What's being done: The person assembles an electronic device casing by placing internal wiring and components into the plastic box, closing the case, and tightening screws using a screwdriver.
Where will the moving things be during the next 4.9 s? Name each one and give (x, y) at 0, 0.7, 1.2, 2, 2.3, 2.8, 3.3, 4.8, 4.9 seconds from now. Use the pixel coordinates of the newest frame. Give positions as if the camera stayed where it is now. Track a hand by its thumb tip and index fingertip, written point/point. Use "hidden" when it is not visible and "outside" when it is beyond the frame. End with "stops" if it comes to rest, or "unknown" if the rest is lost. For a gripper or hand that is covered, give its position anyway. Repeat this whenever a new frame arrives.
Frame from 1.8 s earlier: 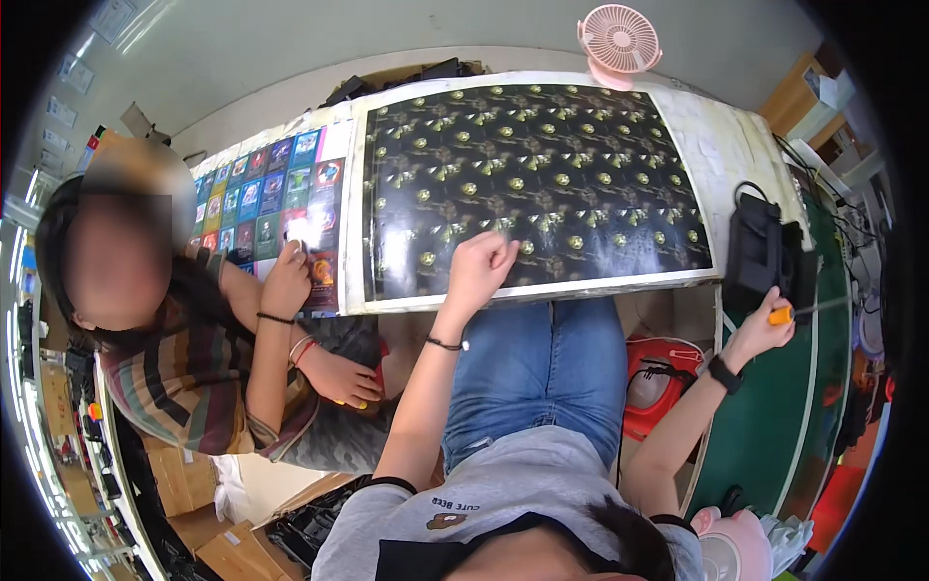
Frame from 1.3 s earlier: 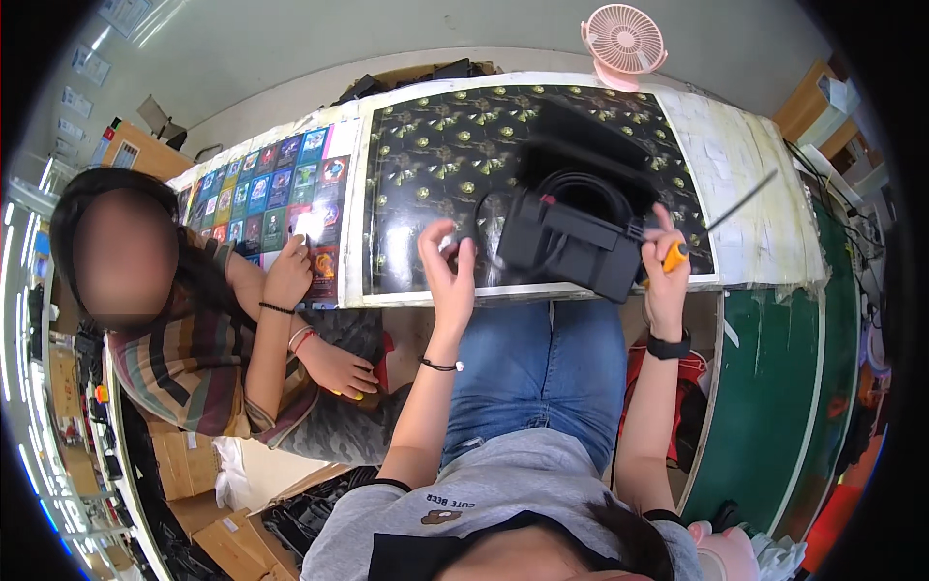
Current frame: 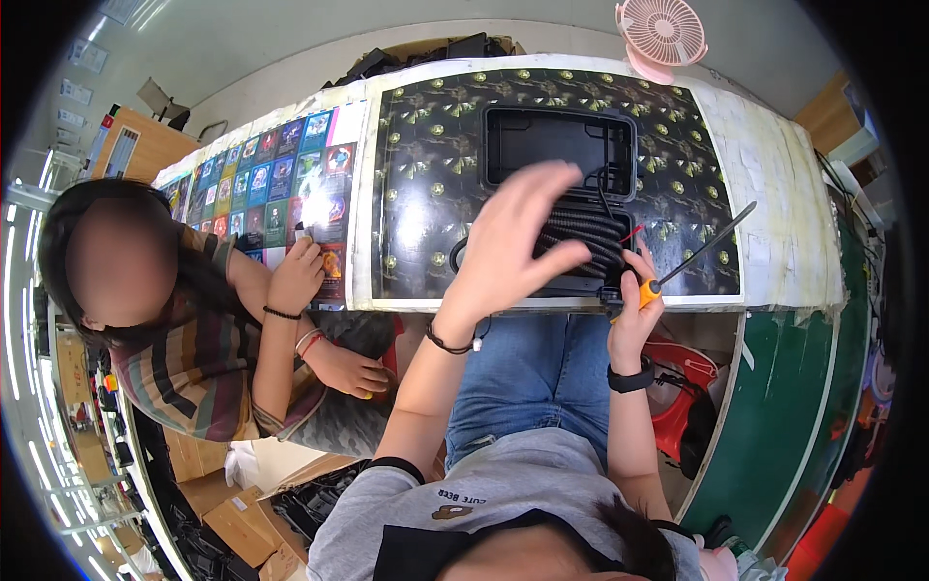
black plastic hinged case: (566, 200) (558, 205) (561, 202) (557, 212) (553, 214) stops
yellow-handled screwdriver: (674, 273) (673, 276) (678, 273) (674, 277) (672, 278) (673, 277) (673, 278) (679, 282) (679, 297)
coiled black cable: (581, 237) (429, 185) (431, 205) stops
red wire with grey connector: (634, 232) (565, 260) (565, 260) (563, 262) (552, 269) (565, 271) (550, 266) (535, 271) (540, 272)
left hand: (582, 247)/(572, 174) (457, 232)/(434, 201) (507, 316)/(514, 301) (536, 299)/(541, 260) (525, 298)/(521, 267) (534, 311)/(530, 271) (532, 302)/(512, 274) (637, 330)/(636, 252) (638, 334)/(627, 268)
right hand: (627, 271)/(623, 250) (632, 270)/(623, 259) (635, 270)/(628, 260) (630, 274)/(624, 263) (629, 275)/(622, 264) (630, 277)/(622, 265) (631, 277)/(623, 265) (630, 282)/(621, 274) (634, 290)/(626, 276)

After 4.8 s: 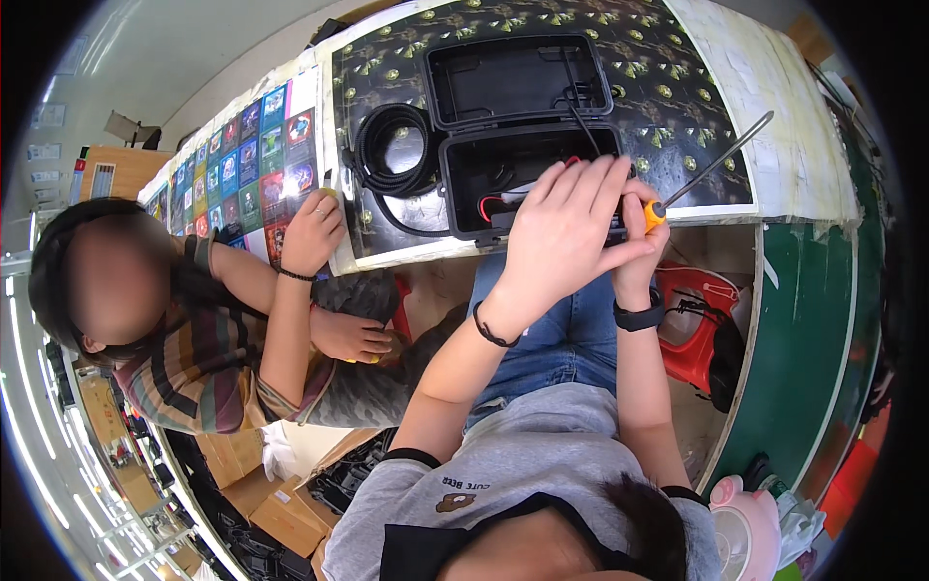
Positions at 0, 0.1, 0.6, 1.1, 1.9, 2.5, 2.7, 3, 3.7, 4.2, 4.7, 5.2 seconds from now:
black plastic hinged case: (525, 137) (525, 138) (538, 155) (537, 146) (526, 140) (525, 131) (522, 135) (523, 129) (522, 129) (519, 122) (507, 127) (497, 129)
yellow-handled screwdriver: (682, 190) (684, 206) (710, 93) (698, 64) (721, 136) (713, 123) (712, 123) (698, 132) (696, 147) (687, 150) (662, 134) (642, 122)
red wire with grey connector: (514, 195) (520, 195) (521, 206) (520, 205) (479, 183) (479, 183) (479, 183) hidden hidden hidden hidden hidden
left hand: (643, 247)/(624, 156) (645, 252)/(617, 176) (634, 259)/(596, 222) (633, 255)/(582, 234) (509, 224)/(481, 192) (607, 224)/(598, 189) (606, 230)/(603, 217) (579, 250)/(587, 248) (502, 199)/(441, 166) (499, 187)/(423, 146) (497, 186)/(424, 158) (479, 175)/(411, 146)
right hand: (627, 196)/(615, 189) (632, 203)/(621, 189) (677, 81)/(670, 45) (652, 67)/(635, 27) (669, 128)/(649, 97) (664, 122)/(640, 94) (658, 122)/(634, 94) (643, 132)/(628, 109) (641, 141)/(631, 123) (628, 143)/(625, 114) (603, 136)/(602, 107) (591, 128)/(587, 99)

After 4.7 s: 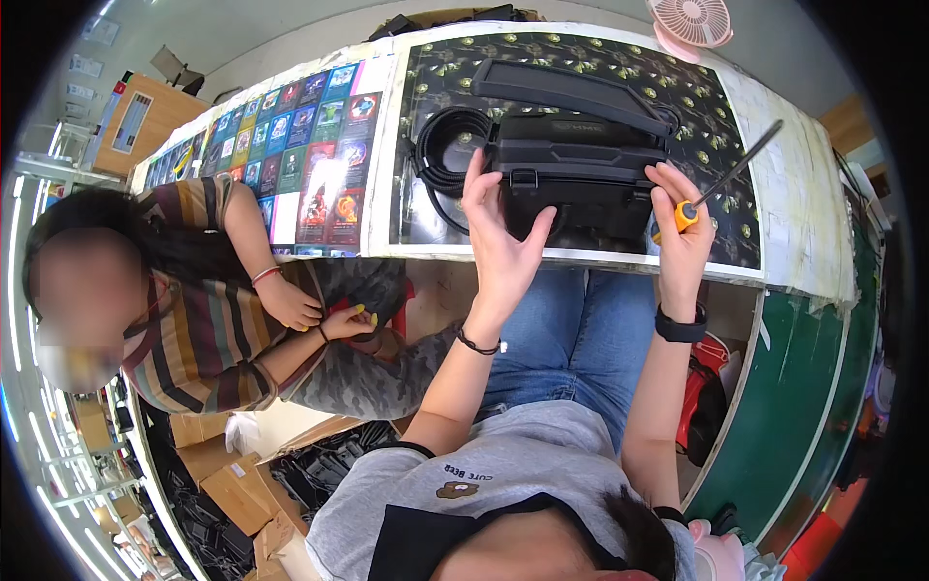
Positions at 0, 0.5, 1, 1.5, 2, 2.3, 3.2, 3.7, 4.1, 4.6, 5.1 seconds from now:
black plastic hinged case: (575, 160) (567, 160) (570, 158) (573, 164) (574, 158) (571, 165) (576, 145) (579, 141) (578, 133) stops
yellow-handled screwdriver: (704, 198) (690, 184) (704, 205) (678, 225) (704, 164) (641, 84) (628, 75) (646, 80) (644, 235) (619, 257) (617, 256)
left hand: (550, 211)/(495, 168) (538, 197)/(487, 153) (533, 191)/(501, 159) (539, 199)/(507, 160) (547, 194)/(511, 154) (545, 194)/(510, 152) (572, 115)/(571, 107) (581, 115)/(587, 101) (585, 94)/(585, 89) (575, 86)/(575, 87) (574, 85)/(575, 88)
right hand: (655, 188)/(658, 163) (647, 180)/(649, 153) (660, 197)/(667, 168) (628, 227)/(639, 192) (662, 174)/(658, 141) (629, 88)/(634, 58) (627, 88)/(633, 71) (634, 90)/(640, 78) (638, 270)/(656, 236) (620, 306)/(629, 266) (621, 312)/(631, 273)

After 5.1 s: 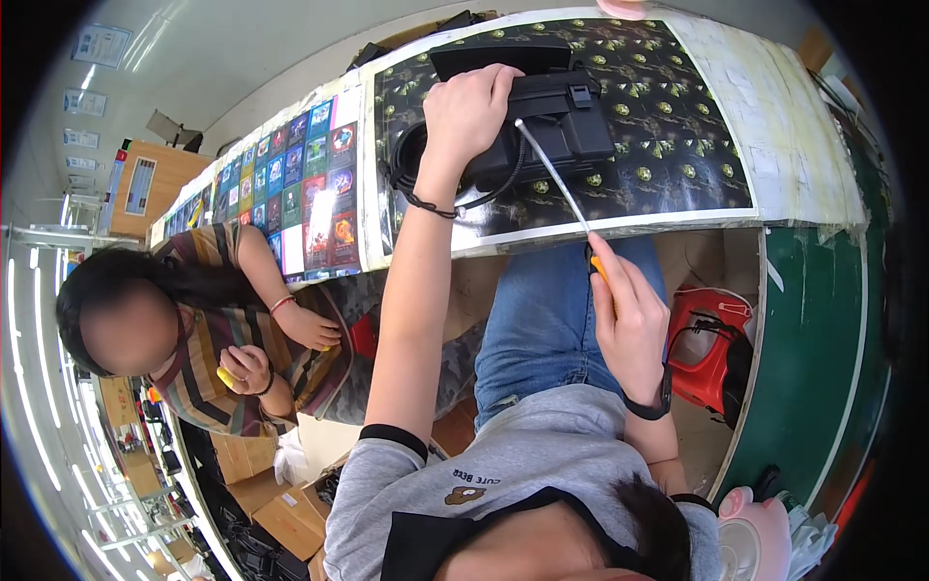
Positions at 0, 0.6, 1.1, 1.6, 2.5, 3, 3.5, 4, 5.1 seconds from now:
yellow-handled screwdriver: (581, 221) (560, 235) (553, 240) (562, 230) (549, 238) (553, 234) (562, 235) (567, 231) (566, 227)
left hand: (509, 73)/(516, 75) (492, 79)/(497, 88) (490, 81)/(495, 80) (491, 84)/(497, 82) (490, 84)/(495, 84) (489, 80)/(494, 79) (487, 86)/(493, 82) stops
right hand: (600, 275)/(596, 233) (573, 291)/(575, 237) (556, 293)/(565, 249) (560, 277)/(573, 238) (547, 287)/(560, 242) (580, 277)/(551, 236) (577, 274)/(583, 236) (583, 268)/(594, 237) (576, 267)/(580, 234)

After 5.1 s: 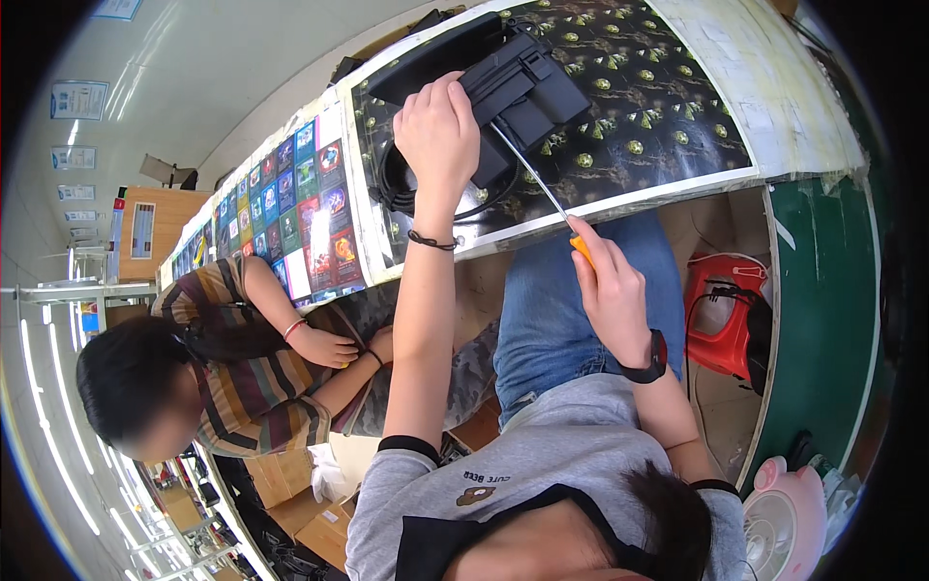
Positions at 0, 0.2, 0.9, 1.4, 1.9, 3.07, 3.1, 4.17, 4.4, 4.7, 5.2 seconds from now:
yellow-handled screwdriver: (562, 215) (567, 217) (569, 210) (572, 209) (556, 203) (545, 189) (545, 189) (559, 198) stops
left hand: (453, 84)/(460, 77) (453, 86)/(460, 77) (450, 82)/(455, 76) (451, 81)/(456, 75) (451, 66)/(451, 68) (451, 60)/(451, 62) (451, 60)/(451, 62) (458, 69)/(459, 61) (456, 69)/(456, 62) (458, 73)/(458, 67) (457, 77)/(459, 69)
right hand: (577, 254)/(576, 220) (589, 254)/(578, 217) (595, 259)/(596, 220) (603, 245)/(592, 211) (595, 245)/(567, 211) (571, 262)/(556, 198) (573, 262)/(557, 198) (586, 256)/(581, 205) (611, 237)/(576, 201) (595, 259)/(584, 203) (583, 256)/(583, 209)

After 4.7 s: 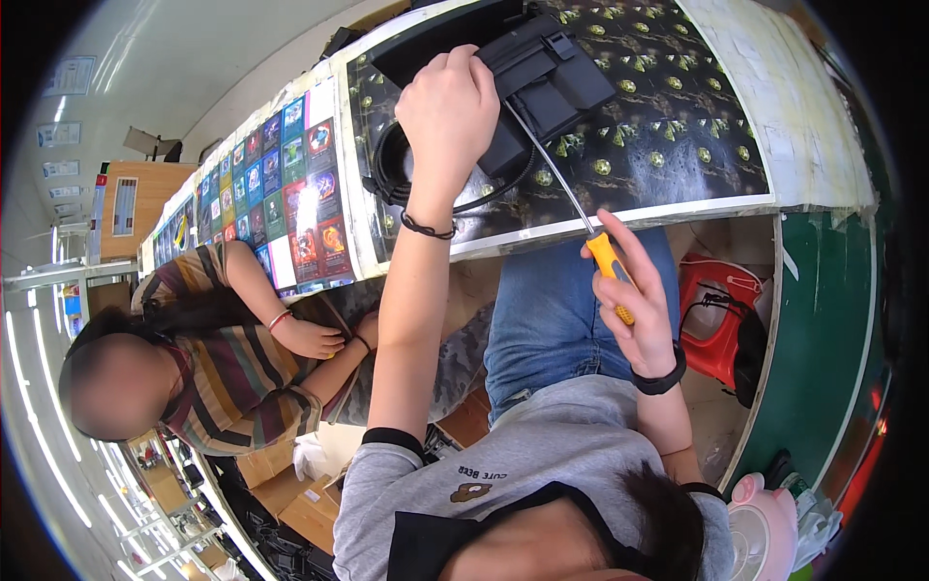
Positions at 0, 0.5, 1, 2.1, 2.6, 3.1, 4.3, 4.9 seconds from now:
yellow-handled screwdriver: (581, 215) (577, 214) (573, 213) (602, 202) (604, 199) (595, 198) (584, 194) (688, 191)
coiled black cable: (392, 161) (392, 161) (392, 161) (392, 161) (392, 161) (392, 161) (392, 161) (454, 161)
left hand: (474, 58)/(474, 50) (474, 63)/(474, 52) (471, 58)/(471, 51) (470, 72)/(473, 61) (471, 66)/(473, 55) (470, 60)/(471, 53) (492, 55)/(524, 43) (484, 63)/(511, 60)
right hand: (607, 278)/(600, 215) (593, 271)/(600, 224) (613, 255)/(575, 226) (619, 246)/(617, 211) (628, 244)/(617, 211) (614, 243)/(616, 209) (598, 251)/(601, 198) (687, 242)/(691, 201)

